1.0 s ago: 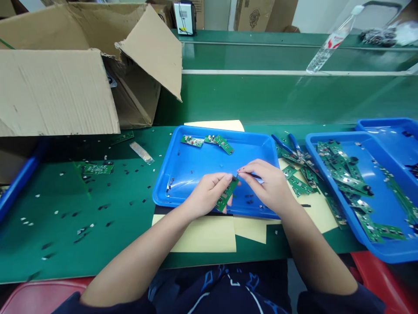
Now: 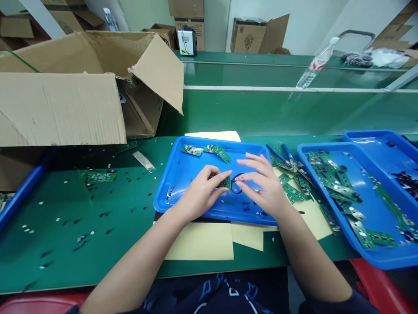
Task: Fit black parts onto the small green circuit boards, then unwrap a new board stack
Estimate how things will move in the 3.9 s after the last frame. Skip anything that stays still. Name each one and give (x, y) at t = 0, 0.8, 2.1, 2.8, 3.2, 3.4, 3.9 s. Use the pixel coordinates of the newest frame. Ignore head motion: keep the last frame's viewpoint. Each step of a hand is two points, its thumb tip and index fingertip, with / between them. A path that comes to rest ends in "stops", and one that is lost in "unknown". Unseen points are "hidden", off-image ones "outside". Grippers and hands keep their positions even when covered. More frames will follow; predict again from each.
small green circuit board: (225, 183) (227, 184) (226, 181) (233, 185) (228, 201) (227, 191) (228, 196)
curled black strip: (234, 185) (235, 184) (236, 182) (251, 182) (240, 182) (251, 186) (250, 182)
left hand: (227, 189)/(233, 173) (224, 189)/(235, 177) (228, 189)/(232, 170) (233, 195)/(238, 182) (231, 193)/(237, 194) (229, 185)/(232, 176) (233, 193)/(236, 189)
right hand: (240, 182)/(237, 183) (234, 186)/(232, 193) (230, 187)/(233, 186) (241, 178)/(241, 182) (244, 180)/(243, 184) (238, 187)/(243, 192) (240, 178)/(241, 181)

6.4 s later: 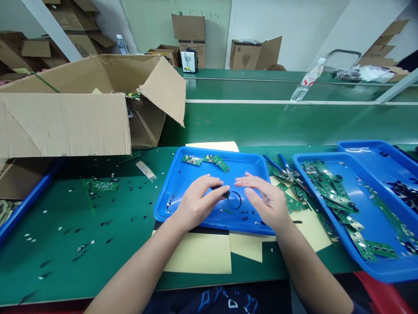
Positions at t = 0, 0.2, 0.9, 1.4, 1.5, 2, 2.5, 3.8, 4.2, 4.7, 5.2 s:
small green circuit board: (221, 191) (221, 190) (223, 195) (225, 202) (226, 203) (221, 203) (220, 193) hidden hidden hidden hidden
small green circuit board: hidden hidden hidden hidden hidden hidden hidden hidden hidden (220, 206) (210, 192)
curled black strip: (234, 200) (232, 196) (240, 208) (240, 196) (239, 199) (252, 192) (224, 166) (299, 159) (285, 169) (212, 182) (243, 186)
left hand: (219, 195)/(227, 188) (217, 193)/(225, 186) (227, 201)/(230, 189) (225, 196)/(232, 186) (225, 198)/(232, 189) (218, 193)/(224, 187) (216, 185)/(214, 181) (225, 194)/(231, 195) (226, 195)/(231, 196) (222, 200)/(229, 195) (217, 195)/(222, 184)
right hand: (244, 193)/(236, 192) (227, 198)/(223, 200) (228, 199)/(235, 206) (229, 195)/(228, 198) (229, 196)/(229, 201) (244, 187)/(243, 193) (223, 198)/(232, 162) (291, 178)/(303, 155) (282, 187)/(291, 162) (225, 210)/(212, 192) (257, 190)/(249, 179)

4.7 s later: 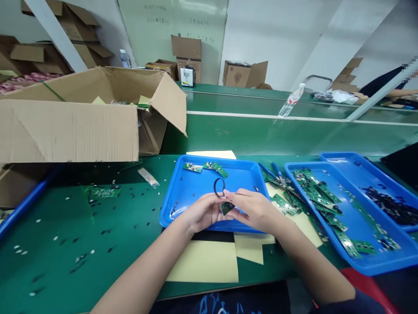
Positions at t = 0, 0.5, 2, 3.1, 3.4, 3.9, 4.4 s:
small green circuit board: (227, 208) (216, 196) (224, 196) (230, 215) (230, 210) (228, 206) (231, 214)
curled black strip: (219, 186) (247, 190) (241, 203) (239, 205) (243, 202) (238, 203) (243, 202)
left hand: (228, 203)/(233, 198) (223, 198)/(226, 188) (230, 195)/(231, 203) (235, 206)/(237, 215) (235, 199)/(236, 213) (232, 192)/(232, 206) (236, 200)/(235, 220)
right hand: (230, 212)/(221, 194) (259, 193)/(252, 183) (242, 199)/(245, 205) (239, 206)/(242, 214) (239, 202)/(243, 205) (237, 201)/(237, 188) (243, 194)/(237, 194)

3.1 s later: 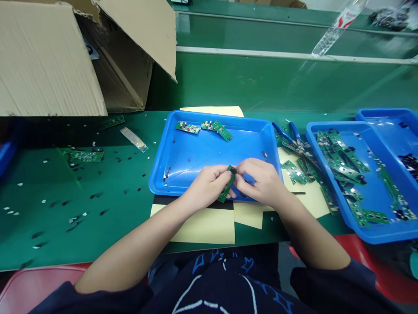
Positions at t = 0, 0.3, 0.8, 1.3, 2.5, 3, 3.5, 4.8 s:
small green circuit board: (227, 185) (227, 180) (224, 176) (228, 185) (226, 163) (230, 169) (226, 164) (230, 164)
curled black strip: (239, 174) (244, 171) (239, 172) (244, 172) (245, 155) (254, 179) (256, 174) (252, 184)
left hand: (234, 175)/(236, 185) (235, 167)/(235, 183) (231, 159)/(230, 176) (236, 169)/(232, 191) (232, 172)/(233, 157) (224, 169)/(235, 165) (223, 165)/(230, 157) (238, 178)/(231, 166)
right hand: (239, 176)/(242, 184) (239, 171)/(244, 175) (237, 170)/(238, 153) (245, 162)/(238, 161) (247, 173)/(240, 165) (284, 138)/(264, 142) (239, 173)/(241, 182) (236, 170)/(240, 177)

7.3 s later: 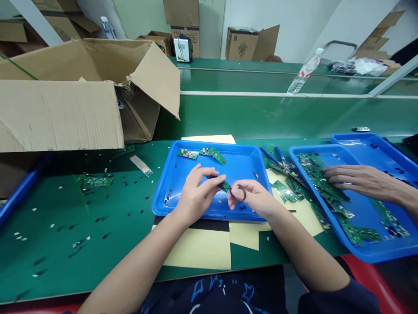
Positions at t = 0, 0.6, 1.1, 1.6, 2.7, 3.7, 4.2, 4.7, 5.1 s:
small green circuit board: (223, 186) (222, 186) (228, 193) (227, 198) hidden hidden hidden hidden hidden
small green circuit board: hidden hidden hidden hidden hidden (219, 195) (205, 186) (205, 182) (206, 186)
curled black strip: (239, 193) (242, 189) (245, 198) (233, 170) (282, 162) (231, 174) (228, 186) (223, 180) (227, 189)
left hand: (217, 187)/(225, 180) (225, 192)/(227, 181) (230, 201)/(233, 189) (233, 197)/(231, 193) (227, 184)/(225, 198) (228, 204)/(231, 203) (224, 189)/(219, 192) (221, 185)/(216, 191) (224, 190)/(218, 195)
right hand: (231, 189)/(233, 199) (230, 191)/(237, 199) (228, 200)/(236, 205) (235, 187)/(234, 169) (279, 184)/(279, 160) (235, 189)/(232, 174) (232, 192)/(225, 193) (230, 186)/(220, 171) (230, 186)/(229, 164)

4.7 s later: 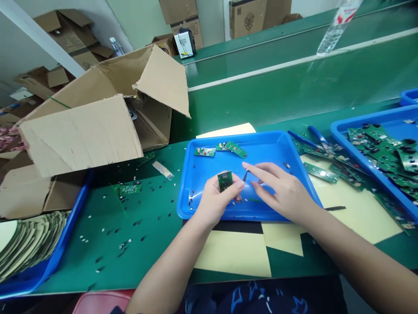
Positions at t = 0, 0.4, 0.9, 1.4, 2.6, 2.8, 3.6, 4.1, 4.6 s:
small green circuit board: (225, 181) (227, 186) (234, 182) (241, 195) (240, 196) (242, 197) (244, 184) (246, 185) (245, 182)
curled black strip: (246, 175) (252, 186) (253, 184) (250, 184) (252, 188) (249, 181) (255, 168) (259, 175) (255, 188)
left hand: (245, 183)/(239, 190) (249, 189)/(242, 195) (251, 184)/(251, 188) (245, 183)/(258, 181) (244, 180)/(255, 192) (246, 179)/(255, 193) (247, 185)/(257, 179) (255, 191)/(256, 180) (244, 185)/(251, 168)
right hand: (256, 182)/(241, 165) (256, 181)/(251, 156) (256, 186)/(257, 186) (258, 188)/(257, 194) (255, 186)/(257, 172) (258, 183)/(256, 184) (267, 179)/(265, 179) (260, 189)/(264, 195) (266, 176)/(257, 193)

